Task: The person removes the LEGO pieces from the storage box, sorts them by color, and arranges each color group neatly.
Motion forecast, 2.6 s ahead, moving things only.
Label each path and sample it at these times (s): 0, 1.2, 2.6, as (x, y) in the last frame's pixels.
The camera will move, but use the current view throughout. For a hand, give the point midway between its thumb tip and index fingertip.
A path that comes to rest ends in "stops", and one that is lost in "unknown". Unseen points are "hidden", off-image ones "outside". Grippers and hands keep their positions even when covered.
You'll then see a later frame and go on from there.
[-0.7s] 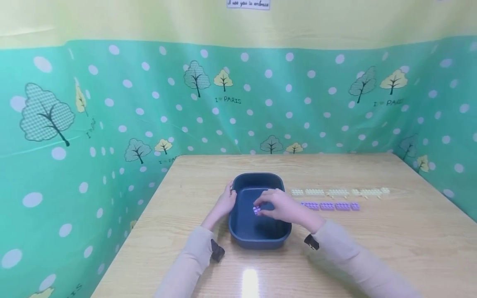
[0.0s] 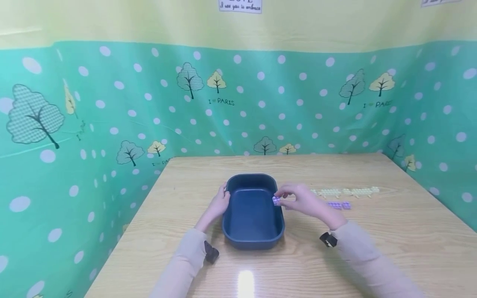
small purple LEGO brick: (277, 200) (329, 189) (357, 202)
right hand: (274, 202) (328, 190) (356, 204)

